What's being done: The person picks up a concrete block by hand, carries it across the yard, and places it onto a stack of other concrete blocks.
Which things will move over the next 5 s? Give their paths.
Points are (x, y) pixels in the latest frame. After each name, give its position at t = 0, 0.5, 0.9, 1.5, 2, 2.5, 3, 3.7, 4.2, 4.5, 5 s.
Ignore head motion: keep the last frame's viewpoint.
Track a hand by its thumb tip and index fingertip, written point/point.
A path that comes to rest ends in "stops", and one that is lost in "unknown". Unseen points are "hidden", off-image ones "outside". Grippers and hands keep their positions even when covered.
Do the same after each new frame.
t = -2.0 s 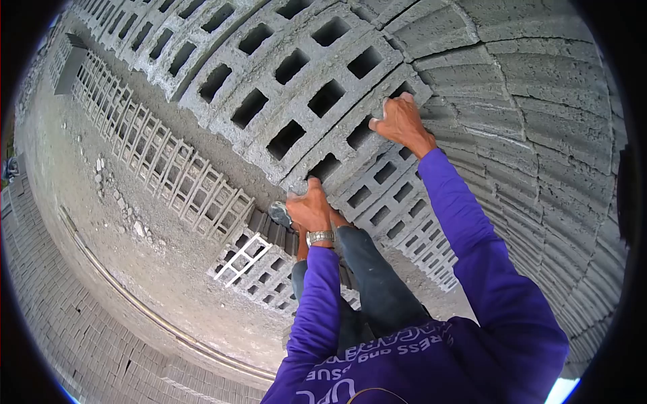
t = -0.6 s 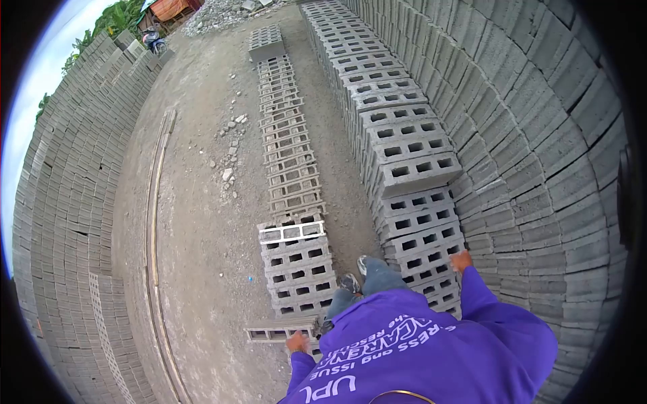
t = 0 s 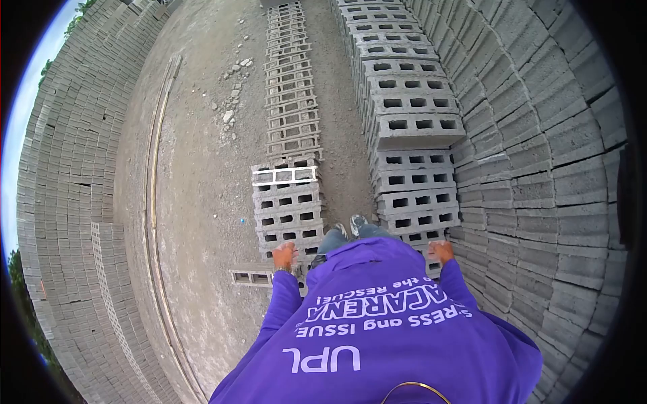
white ladder-shaped frame: (284, 176) (284, 176) (284, 176) (284, 176) (284, 176) (284, 176) (284, 176) (284, 176) (286, 174) (303, 142) (334, 137)
left hand: (292, 243)/(292, 243) (299, 264)/(300, 266) (301, 258)/(301, 259) (303, 260)/(305, 261) (312, 278)/(314, 279) (289, 263)/(291, 264) (275, 260)/(278, 261) (297, 264)/(300, 268) (298, 204)/(300, 208) (307, 161)/(302, 159) (313, 163)/(304, 168)
right hand: (429, 244)/(429, 245) (426, 238)/(425, 238) (432, 245)/(431, 246) (433, 235)/(432, 236) (436, 226)/(436, 228) (420, 238)/(420, 239) (408, 235)/(408, 236) (311, 176)/(315, 175) (296, 178)/(298, 177) (316, 148)/(325, 153) (332, 138)/(332, 148)

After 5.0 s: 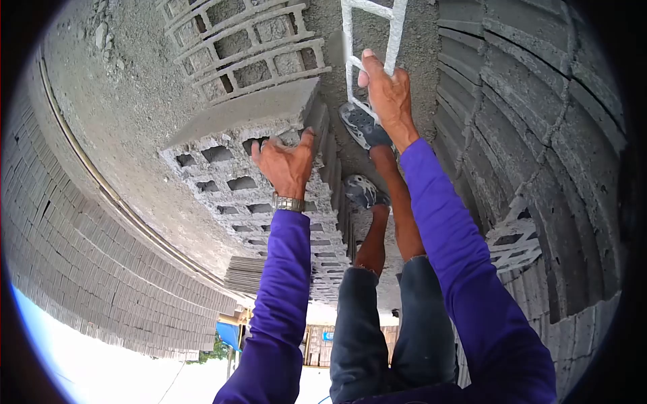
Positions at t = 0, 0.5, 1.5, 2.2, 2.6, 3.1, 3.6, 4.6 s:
white ladder-shaped frame: (372, 35) (307, 31) (407, 110) (388, 112) (424, 151) (392, 162) (385, 150) (410, 172)
left hand: (304, 129)/(281, 147) (300, 140)/(272, 164) (320, 172)/(300, 185) (328, 158)/(307, 178) (337, 208)/(314, 207) (322, 217)/(305, 232) (321, 218)/(309, 228) (340, 233)/(319, 230)
right hand: (367, 54)/(366, 84) (312, 47)/(318, 64) (391, 125)/(382, 144) (380, 135)/(378, 150) (406, 168)/(399, 182) (387, 169)/(378, 175) (379, 167)/(374, 178) (397, 191)/(393, 203)

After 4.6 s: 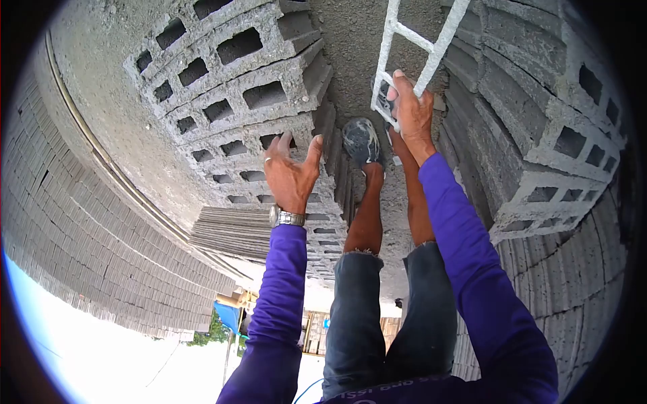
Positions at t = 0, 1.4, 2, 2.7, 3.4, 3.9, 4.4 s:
white ladder-shaped frame: (412, 45) (424, 91) (400, 97) (364, 74) (300, 176) (283, 286) (318, 257)
gray hollow concrete block: (253, 176) (253, 176) (265, 183) (266, 184) (257, 177) stops
left hand: (315, 138)/(287, 137) (315, 175)/(293, 167) (320, 184)/(304, 204) (322, 183)/(302, 205) (305, 251)/(291, 242) (296, 314)/(304, 303) (296, 282)/(299, 274)
right hand: (399, 75)/(394, 97) (403, 132)/(393, 147) (398, 131)/(386, 144) (366, 118)/(359, 130) (336, 237)/(343, 232) (308, 307)/(317, 298) (372, 186)/(387, 173)

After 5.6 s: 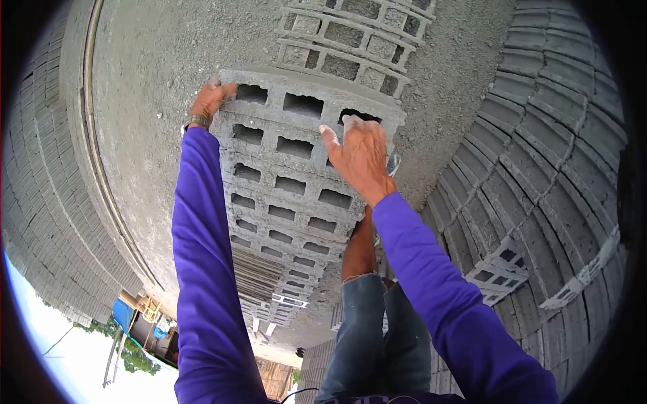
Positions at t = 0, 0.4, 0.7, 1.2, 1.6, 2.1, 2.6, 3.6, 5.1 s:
gray hollow concrete block: (303, 104) (313, 104) (354, 122) (459, 341) (511, 353) (542, 316) stops
gray hollow concrete block: (294, 146) (294, 146) (294, 146) (294, 146) (294, 146) (294, 146) (294, 146) (337, 174) (508, 329)
left hand: (238, 85)/(225, 76) (246, 90)/(230, 92) (265, 109)/(239, 116) (354, 377)/(327, 353) (484, 359)/(473, 353) (529, 316)/(514, 316) (387, 285)/(375, 267) (278, 174)/(254, 175) (496, 337)/(476, 346)
right hand: (330, 131)/(348, 127) (323, 112)/(343, 133) (372, 129)/(384, 146) (448, 327)/(456, 317) (506, 350)/(507, 346) (542, 314)/(540, 317) (522, 366)/(527, 356) (366, 180)/(378, 187) (513, 332)/(516, 331)

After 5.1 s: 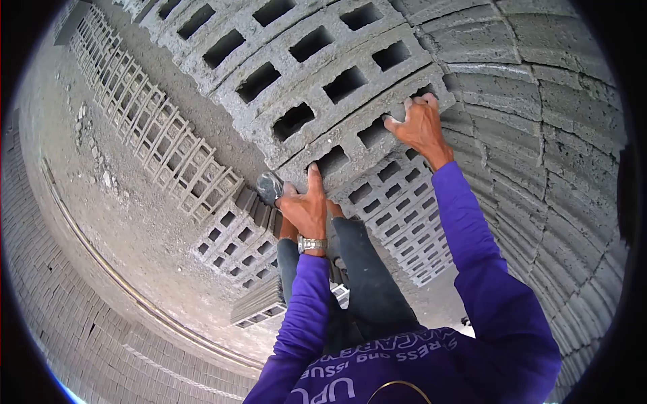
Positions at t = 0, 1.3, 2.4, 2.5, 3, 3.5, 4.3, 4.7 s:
gray hollow concrete block: (231, 248) (220, 230) (356, 239) (378, 215) (399, 165) stops
gray hollow concrete block: (248, 261) (248, 261) (248, 261) (248, 261) (248, 261) (248, 261) (237, 244) (244, 243)
left hand: (313, 169)/(301, 199) (201, 251)/(200, 260) (302, 277)/(292, 273) (321, 254)/(312, 250) (341, 204)/(328, 224) (281, 269)/(280, 267) (218, 264)/(215, 270) (218, 265)/(214, 271)
right hand: (389, 126)/(406, 116) (216, 230)/(231, 223) (376, 236)/(392, 226) (399, 214)/(414, 206) (417, 162)/(433, 152) (291, 241)/(292, 215) (232, 250)/(246, 240) (253, 235)/(265, 231)

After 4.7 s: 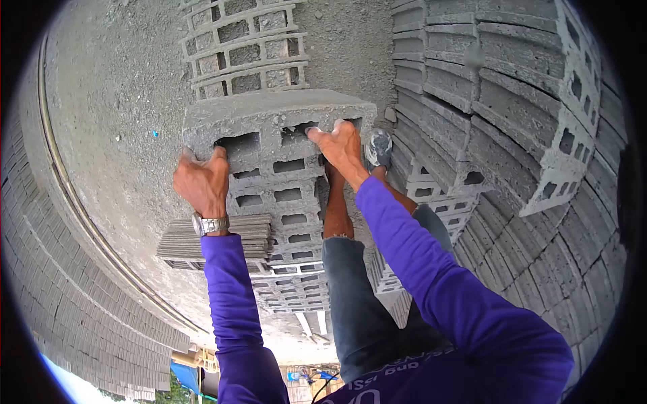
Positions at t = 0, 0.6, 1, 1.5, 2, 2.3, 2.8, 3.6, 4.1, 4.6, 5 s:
gray hollow concrete block: (281, 136) (418, 264) (471, 227) (482, 202) stops
gray hollow concrete block: (268, 170) (268, 170) (268, 170) (268, 170) (268, 170) (268, 170) (248, 167) (373, 287) (508, 245) (528, 209) (529, 206)
left hand: (216, 149)/(196, 158) (371, 290)/(343, 277) (433, 238)/(422, 237) (453, 207)/(439, 211) (436, 222)/(418, 208) (238, 201)/(225, 199) (202, 177)/(194, 182) (300, 338)/(277, 329) (485, 277)/(472, 272) (514, 230)/(494, 236) (517, 234)/(496, 234)
right hand: (312, 132)/(331, 140) (409, 258)/(410, 253) (480, 231)/(484, 233) (491, 204)/(495, 207) (488, 209)/(502, 203) (365, 254)/(369, 234) (260, 179)/(280, 171) (400, 284)/(415, 271) (528, 254)/(529, 255) (544, 223)/(545, 224) (545, 220)/(546, 220)

